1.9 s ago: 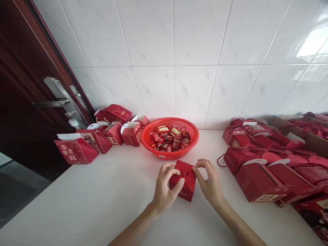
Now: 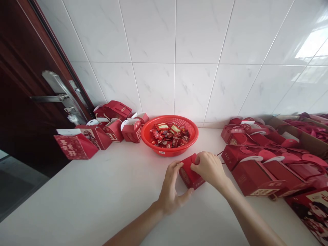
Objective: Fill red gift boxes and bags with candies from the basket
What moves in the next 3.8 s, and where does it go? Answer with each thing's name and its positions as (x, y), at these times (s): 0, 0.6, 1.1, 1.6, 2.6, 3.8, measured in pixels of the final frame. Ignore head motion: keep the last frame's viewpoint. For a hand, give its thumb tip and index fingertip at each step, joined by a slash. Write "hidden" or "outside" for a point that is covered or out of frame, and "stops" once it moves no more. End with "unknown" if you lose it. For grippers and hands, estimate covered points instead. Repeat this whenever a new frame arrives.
small red gift box: (192, 172) (186, 169) (187, 169) (191, 166) (190, 167) (324, 139)
left hand: (190, 187)/(184, 163) (188, 181)/(177, 158) (188, 182)/(178, 159) (188, 183)/(178, 158) (186, 182)/(177, 158) (185, 179)/(182, 162)
right hand: (198, 164)/(198, 169) (192, 162)/(193, 166) (190, 163)/(190, 162) (195, 160)/(198, 160) (192, 161)/(195, 160) (312, 121)/outside

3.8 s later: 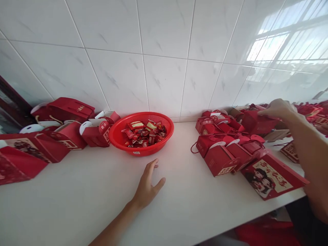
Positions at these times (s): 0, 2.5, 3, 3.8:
small red gift box: (259, 123) hidden (253, 129) (253, 129)

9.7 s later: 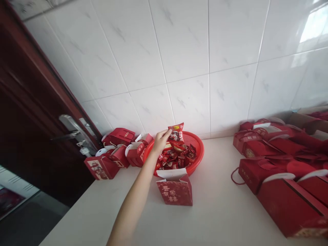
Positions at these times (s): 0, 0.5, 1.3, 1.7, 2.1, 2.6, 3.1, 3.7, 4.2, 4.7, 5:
red LOVE snack packet: (176, 133) (171, 146) (174, 144) (176, 142) (178, 143) (177, 145) (174, 147) (177, 154) (176, 157) stops
left hand: (173, 130)/(170, 138) (162, 142)/(164, 156) (165, 143)/(167, 156) (167, 145)/(165, 160) (165, 144)/(168, 156) (161, 145)/(164, 157) (160, 144)/(163, 155) (171, 147)/(175, 151) (170, 148)/(169, 160) (173, 149)/(172, 161) (172, 148)/(171, 160)

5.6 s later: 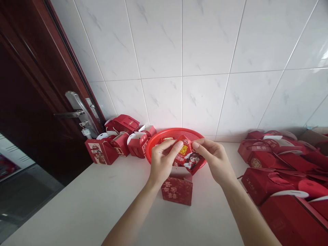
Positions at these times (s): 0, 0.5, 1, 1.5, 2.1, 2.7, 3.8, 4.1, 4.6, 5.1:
red LOVE snack packet: (187, 154) (191, 141) (193, 144) (194, 144) (195, 143) (194, 144) (204, 137) (205, 136) stops
left hand: (183, 141)/(182, 152) (177, 138)/(178, 148) (180, 141)/(180, 149) stops
right hand: (193, 143)/(190, 150) (193, 147)/(191, 140) (196, 150)/(195, 144) (196, 151)/(195, 144) (195, 151)/(194, 145) (196, 151)/(194, 146) (205, 140)/(203, 137) stops

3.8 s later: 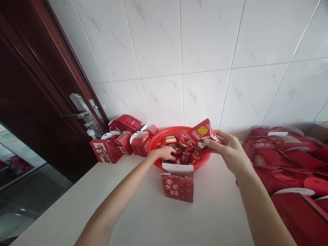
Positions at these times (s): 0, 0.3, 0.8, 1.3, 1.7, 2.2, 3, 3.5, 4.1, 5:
green, red and white wrapped candy: hidden hidden hidden (185, 159) (185, 159) (185, 153) (187, 144) (186, 144) (186, 156) (186, 156)

